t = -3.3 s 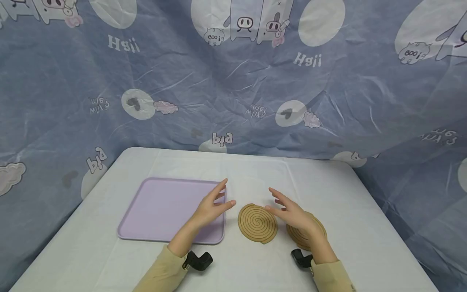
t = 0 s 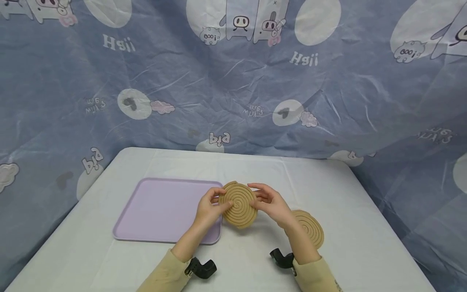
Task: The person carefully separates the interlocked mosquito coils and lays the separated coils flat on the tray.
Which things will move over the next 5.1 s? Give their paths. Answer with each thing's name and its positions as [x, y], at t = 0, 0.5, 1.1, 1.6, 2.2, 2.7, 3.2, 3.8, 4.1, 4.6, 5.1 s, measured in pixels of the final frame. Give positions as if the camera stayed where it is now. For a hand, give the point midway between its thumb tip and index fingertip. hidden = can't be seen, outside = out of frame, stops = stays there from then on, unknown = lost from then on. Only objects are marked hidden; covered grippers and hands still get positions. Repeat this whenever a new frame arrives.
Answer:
left hand: [235, 197] [237, 195] [242, 194] stops
right hand: [255, 194] [249, 197] [248, 193] [246, 199] stops

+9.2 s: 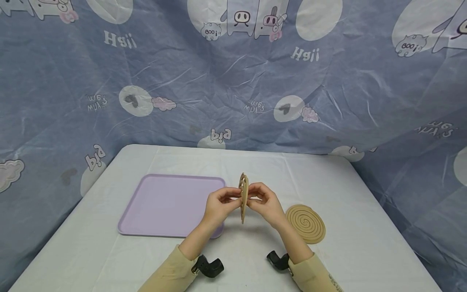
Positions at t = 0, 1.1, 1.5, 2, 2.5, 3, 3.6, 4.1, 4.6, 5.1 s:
tan spiral mosquito coil: [243, 197] [243, 197] [242, 198] [242, 199] [240, 198] [239, 195] [235, 193] [232, 188] [230, 187] [231, 195]
tan spiral mosquito coil: [245, 197] [245, 197] [244, 198] [244, 199] [244, 198] [246, 196] [249, 194] [251, 191] [255, 193] [258, 198]
left hand: [248, 196] [246, 194] [245, 193] [246, 193] [244, 191] [241, 187] [237, 187] [230, 185] [230, 184] [230, 193]
right hand: [252, 197] [251, 196] [250, 196] [251, 197] [250, 196] [254, 189] [258, 187] [264, 184] [268, 185] [270, 187]

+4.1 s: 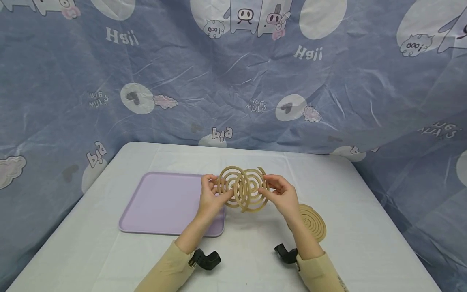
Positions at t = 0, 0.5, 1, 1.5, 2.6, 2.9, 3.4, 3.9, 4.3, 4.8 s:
tan spiral mosquito coil: [233, 187] [232, 186] [233, 194] [233, 196] [235, 189] [231, 196] [231, 195] [237, 184] [239, 187] [236, 201]
tan spiral mosquito coil: [252, 190] [257, 192] [260, 197] [260, 199] [261, 192] [261, 199] [263, 198] [260, 187] [260, 188] [259, 206]
left hand: [232, 184] [232, 183] [232, 192] [232, 191] [232, 184] [230, 191] [230, 188] [233, 180] [237, 185] [239, 194]
right hand: [266, 183] [270, 184] [272, 187] [273, 188] [275, 180] [274, 187] [275, 184] [276, 177] [275, 180] [270, 193]

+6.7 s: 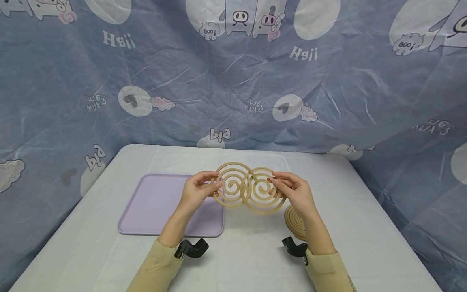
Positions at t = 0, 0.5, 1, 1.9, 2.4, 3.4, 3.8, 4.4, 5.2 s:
tan spiral mosquito coil: [232, 184] [232, 180] [231, 178] [223, 172] [216, 171] [190, 170] [169, 173] [162, 181] [160, 188]
tan spiral mosquito coil: [263, 191] [265, 185] [266, 182] [265, 184] [257, 194] [235, 179] [219, 176] [205, 182] [201, 187]
left hand: [225, 180] [226, 181] [224, 178] [214, 173] [208, 171] [182, 170] [161, 173] [156, 180] [153, 186]
right hand: [279, 178] [283, 174] [285, 172] [288, 174] [278, 185] [257, 177] [240, 175] [224, 178] [219, 183]

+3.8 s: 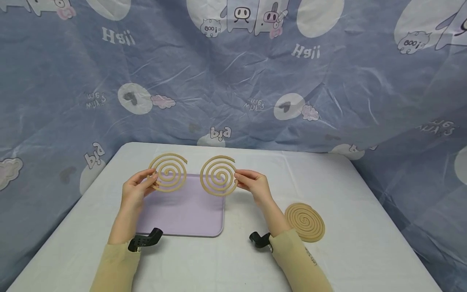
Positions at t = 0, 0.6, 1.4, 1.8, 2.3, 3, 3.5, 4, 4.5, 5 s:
tan spiral mosquito coil: [169, 173] [162, 181] [159, 187] [157, 187] stops
tan spiral mosquito coil: [220, 176] [206, 181] [201, 187] stops
left hand: [161, 172] [156, 179] [153, 185] [149, 184] [149, 177] [198, 176] [240, 193] [277, 203] [295, 216] [303, 223]
right hand: [241, 174] [225, 178] [220, 183] [219, 184] [228, 182] [279, 186] [314, 192] [326, 200] [336, 207] [334, 210]

